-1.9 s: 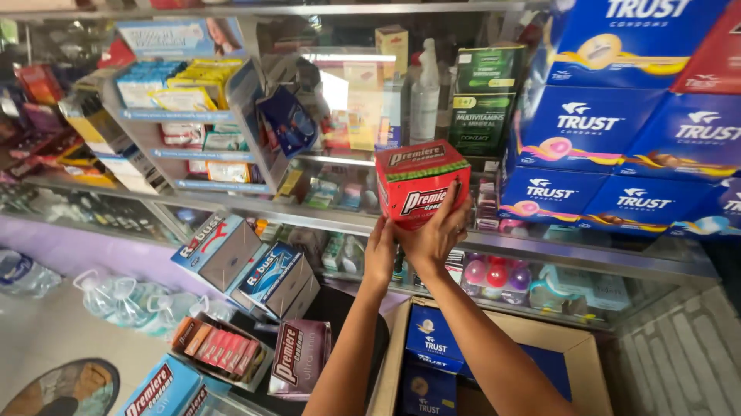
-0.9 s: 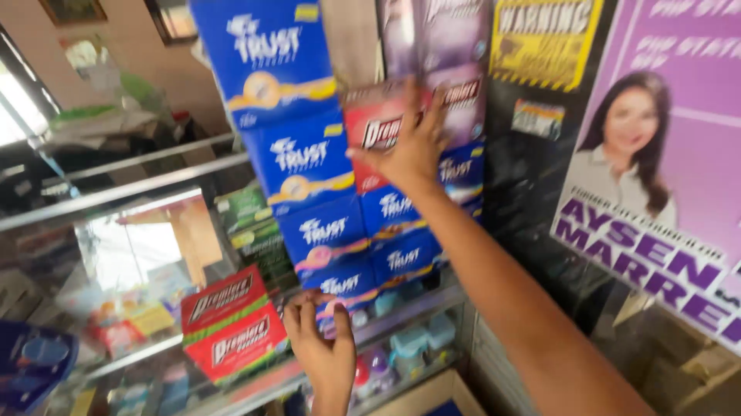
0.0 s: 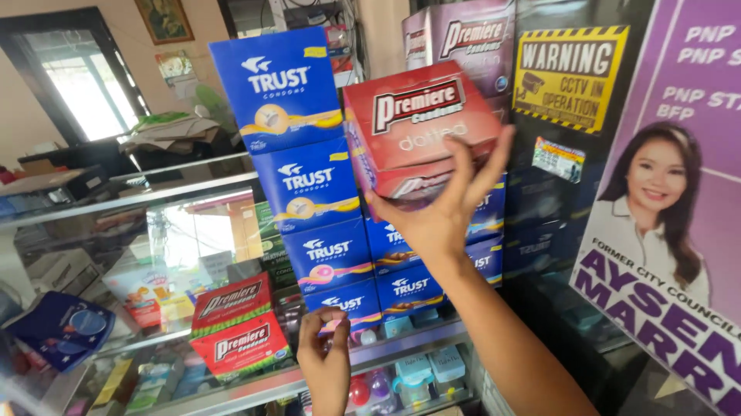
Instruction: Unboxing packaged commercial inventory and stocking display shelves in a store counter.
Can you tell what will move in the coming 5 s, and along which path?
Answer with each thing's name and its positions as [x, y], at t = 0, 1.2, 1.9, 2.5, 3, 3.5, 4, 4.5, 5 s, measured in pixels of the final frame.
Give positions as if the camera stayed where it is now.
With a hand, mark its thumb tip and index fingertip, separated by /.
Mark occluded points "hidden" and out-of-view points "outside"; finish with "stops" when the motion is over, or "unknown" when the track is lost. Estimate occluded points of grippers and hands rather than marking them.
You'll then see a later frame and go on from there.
red Premiere dotted box: [424, 127] [165, 410] outside outside outside outside outside outside outside
left hand: [343, 324]/[343, 317] outside outside outside outside outside outside outside outside
right hand: [368, 192]/[453, 138] outside/[203, 414] outside outside outside outside outside outside outside

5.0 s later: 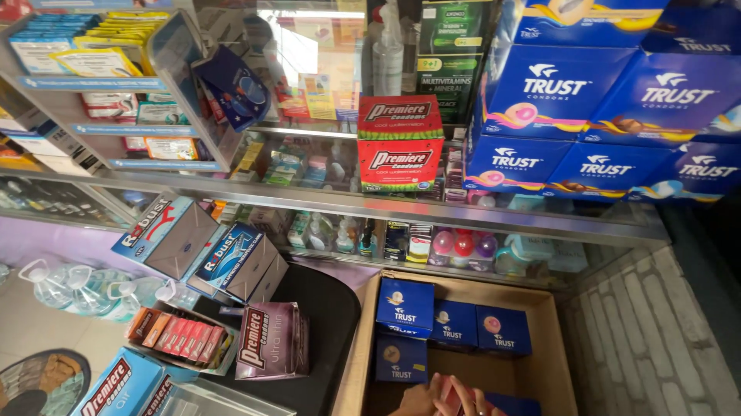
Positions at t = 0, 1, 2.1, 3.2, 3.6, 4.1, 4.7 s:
red Premiere dotted box: [454, 400] [359, 224] [302, 138] stops
blue Trust box with gold circle: [585, 21] [585, 21] [585, 21] hidden [580, 296] outside [500, 410]
left hand: [445, 400]/[438, 371] [342, 260]/[332, 241] [404, 238]/[384, 212] outside [478, 299]/[477, 260] outside/[465, 409] [458, 412]/[457, 404]
right hand: [447, 396]/[442, 393] [356, 287]/[381, 224] [503, 150]/[564, 110] outside [678, 335]/[613, 292] outside outside

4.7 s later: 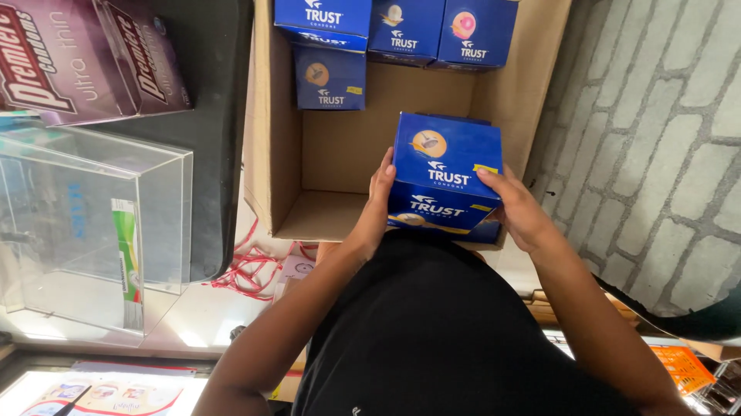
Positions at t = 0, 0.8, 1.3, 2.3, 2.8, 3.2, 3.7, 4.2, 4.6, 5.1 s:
blue Trust box with gold circle: [445, 176] [334, 75] [310, 76] stops
blue Trust box with gold circle: hidden hidden hidden hidden hidden [391, 106] [359, 165] [332, 143] [334, 143] [312, 145]
left hand: [385, 167]/[388, 149] [324, 95]/[285, 62] [338, 87]/[340, 62] unknown
right hand: [484, 169]/[473, 159] [355, 93]/[373, 56] [382, 61]/[398, 35] unknown

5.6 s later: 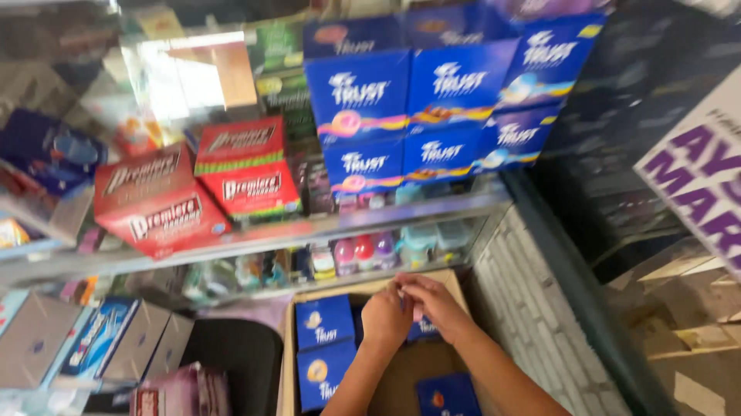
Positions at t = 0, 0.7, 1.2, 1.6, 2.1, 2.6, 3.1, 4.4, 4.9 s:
blue Trust box with brown circle: [457, 69] [457, 69] [448, 58] [465, 57] [491, 99] [418, 317] outside outside outside
left hand: [408, 296]/[396, 292] [472, 60]/outside [435, 96]/[442, 23] [444, 119]/[466, 60] [436, 162]/[423, 90] [406, 370]/[382, 339] outside outside outside
right hand: [407, 289]/[397, 282] [485, 46]/outside [478, 93]/[477, 32] [481, 117]/[529, 53] [502, 165]/[515, 112] [456, 346]/[458, 305] outside outside outside

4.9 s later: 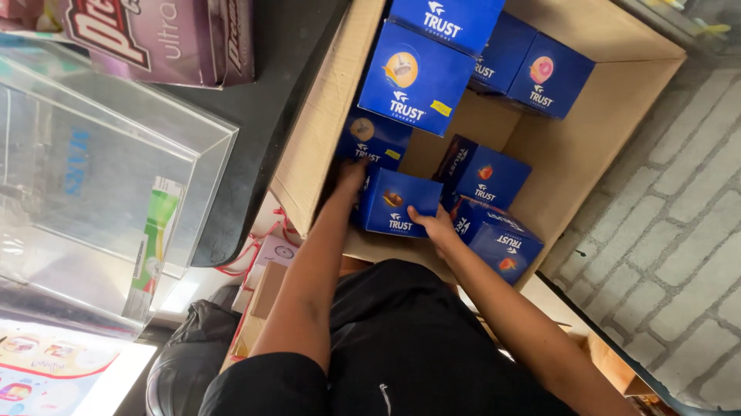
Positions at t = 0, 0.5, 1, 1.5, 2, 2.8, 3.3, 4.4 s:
blue Trust box with brown circle: [399, 203] [366, 191] [354, 183] [344, 186] hidden hidden hidden hidden
left hand: [373, 158]/[368, 156] [371, 183]/[337, 159] [361, 211]/[333, 180] [423, 212]/[411, 193] unknown
right hand: [409, 207]/[417, 199] [376, 214]/[378, 211] [369, 211]/[364, 202] [415, 174]/[403, 170] unknown

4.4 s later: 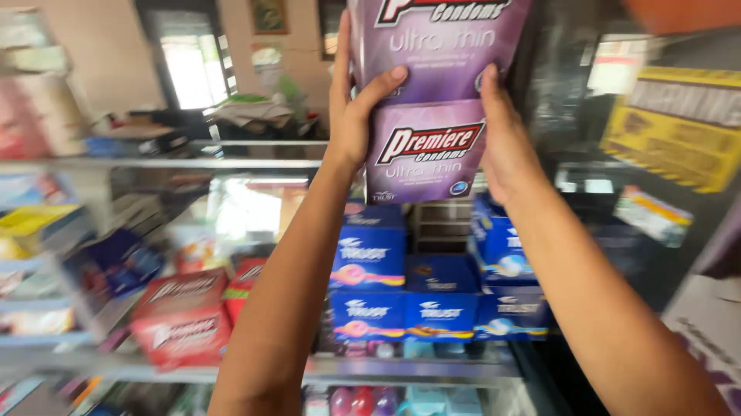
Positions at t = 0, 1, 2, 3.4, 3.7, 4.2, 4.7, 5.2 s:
blue Trust box with pink circle: [368, 245] [368, 245] [368, 245] [368, 245] [368, 245] [371, 257] [401, 395] outside
purple Premiere ultra thin box: [438, 46] [271, 181] [165, 275] [153, 262] [153, 262] [153, 262] [153, 262] hidden
purple Premiere ultra thin box: [425, 153] [240, 273] [235, 264] [235, 264] [235, 264] [235, 264] [235, 264] hidden
left hand: [397, 76]/[347, 10] [235, 221]/[208, 179] [144, 316]/[141, 298] [181, 318]/[155, 306] [323, 297]/[287, 265] [355, 314]/[319, 270] outside/[341, 409] outside
right hand: [494, 69]/[467, 61] [289, 217]/[296, 209] [159, 308]/[180, 234] [293, 294]/[289, 279] [370, 273]/[393, 236] [384, 295]/[417, 243] outside/[460, 393] outside

